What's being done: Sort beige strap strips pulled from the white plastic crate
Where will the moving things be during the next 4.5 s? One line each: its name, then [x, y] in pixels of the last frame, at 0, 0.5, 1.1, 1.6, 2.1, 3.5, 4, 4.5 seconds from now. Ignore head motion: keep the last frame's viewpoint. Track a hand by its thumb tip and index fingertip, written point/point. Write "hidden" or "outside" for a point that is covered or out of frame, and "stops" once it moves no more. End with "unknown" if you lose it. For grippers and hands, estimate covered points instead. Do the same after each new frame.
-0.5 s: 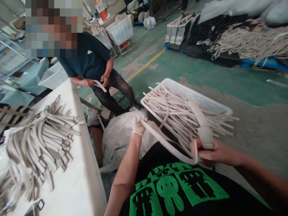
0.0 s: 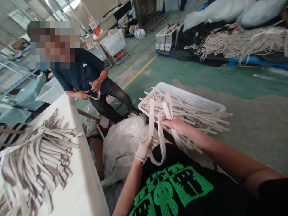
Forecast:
bunch of beige straps: [166, 117] [170, 115] [181, 117] [215, 77] [190, 80] [201, 112] [197, 93] [216, 82]
left hand: [153, 136]/[156, 139] [154, 139]/[159, 142] [171, 139]/[172, 144] [153, 142]/[153, 136] [142, 146]/[140, 142] [125, 165]/[125, 163] [126, 164]/[126, 162] [127, 161]/[126, 159]
right hand: [159, 123]/[162, 123] [160, 117]/[163, 117] [170, 126]/[173, 130] [198, 86]/[201, 86] [183, 79]/[187, 76] [168, 108]/[168, 107] [193, 93]/[195, 95] [204, 99]/[198, 104]

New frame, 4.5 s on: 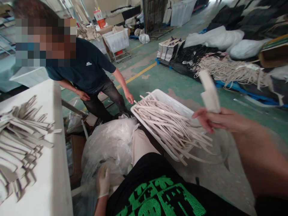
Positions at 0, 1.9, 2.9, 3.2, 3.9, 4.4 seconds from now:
bunch of beige straps: [212, 102] [137, 141] [119, 144] [124, 129] [129, 106] [117, 114]
clear plastic sleeve: hidden hidden [109, 154] [112, 148] [126, 135] [113, 129]
right hand: [199, 116]/[191, 120] [132, 144]/[136, 151] [121, 160]/[122, 158] [116, 145]/[119, 143] [121, 116]/[121, 116] [105, 131]/[111, 130]

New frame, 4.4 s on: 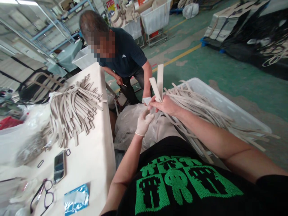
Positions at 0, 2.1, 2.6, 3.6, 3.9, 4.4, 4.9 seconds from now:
bunch of beige straps: [158, 91] [157, 128] [163, 122] [166, 127] [166, 127] [165, 121] [169, 124]
clear plastic sleeve: [150, 105] [142, 126] [150, 126] [142, 124] [144, 125] [150, 120] [152, 119]
left hand: [155, 115]/[152, 109] [137, 121]/[142, 124] [155, 127]/[157, 131] [147, 121]/[148, 125] [153, 124]/[153, 127] [158, 125]/[159, 128] [156, 122]/[157, 124]
right hand: [146, 104]/[150, 105] [150, 128]/[152, 138] [156, 122]/[151, 126] [162, 136]/[164, 141] [161, 133]/[164, 139] [161, 129]/[165, 137] [161, 131]/[167, 141]

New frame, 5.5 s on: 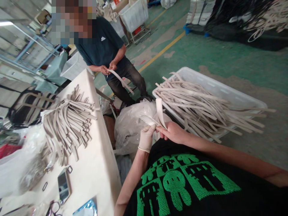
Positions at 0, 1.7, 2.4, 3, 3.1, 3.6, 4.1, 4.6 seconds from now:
bunch of beige straps: [160, 118] [166, 111] [183, 126] [180, 106] [180, 106] [189, 95] [227, 74] [234, 54]
clear plastic sleeve: [148, 120] [159, 124] [151, 132] [170, 119] [170, 118] [176, 123] [187, 112] [211, 70]
left hand: [152, 124]/[153, 127] [153, 122]/[165, 130] [128, 115]/[130, 110] [177, 129]/[180, 126] [177, 128]/[180, 127] [179, 129]/[179, 126] [179, 126]/[178, 120] [148, 131]/[145, 126]

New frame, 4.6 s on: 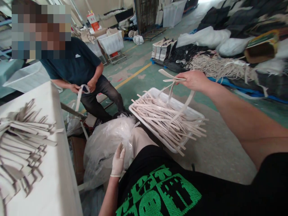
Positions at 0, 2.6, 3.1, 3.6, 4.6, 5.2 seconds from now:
bunch of beige straps: [178, 84] [159, 117] [146, 138] [141, 134] [113, 141] [115, 110]
clear plastic sleeve: hidden hidden hidden hidden [111, 150] [121, 134]
left hand: [124, 148]/[121, 143] [109, 160]/[108, 157] [121, 142]/[119, 148] unknown
right hand: [176, 82]/[175, 81] [156, 118]/[162, 116] [143, 143]/[145, 144] [140, 139]/[140, 140] [119, 151]/[122, 150] [105, 119]/[110, 123]

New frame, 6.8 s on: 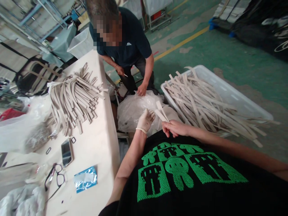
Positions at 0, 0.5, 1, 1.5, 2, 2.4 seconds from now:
bunch of beige straps: [162, 115] [159, 116] [164, 116] [166, 108] [169, 110] [169, 108]
clear plastic sleeve: [152, 114] [152, 114] [148, 111] [157, 113] [159, 107] [161, 102]
left hand: [147, 108]/[150, 111] [152, 108]/[155, 110] [153, 110]/[154, 112] [162, 111]/[163, 113] [164, 107]/[164, 110] [166, 104]/[166, 104]
right hand: [159, 123]/[164, 133] [154, 122]/[161, 132] [165, 122]/[167, 127] [168, 117]/[172, 123] [171, 120]/[175, 127] [170, 118]/[173, 125]

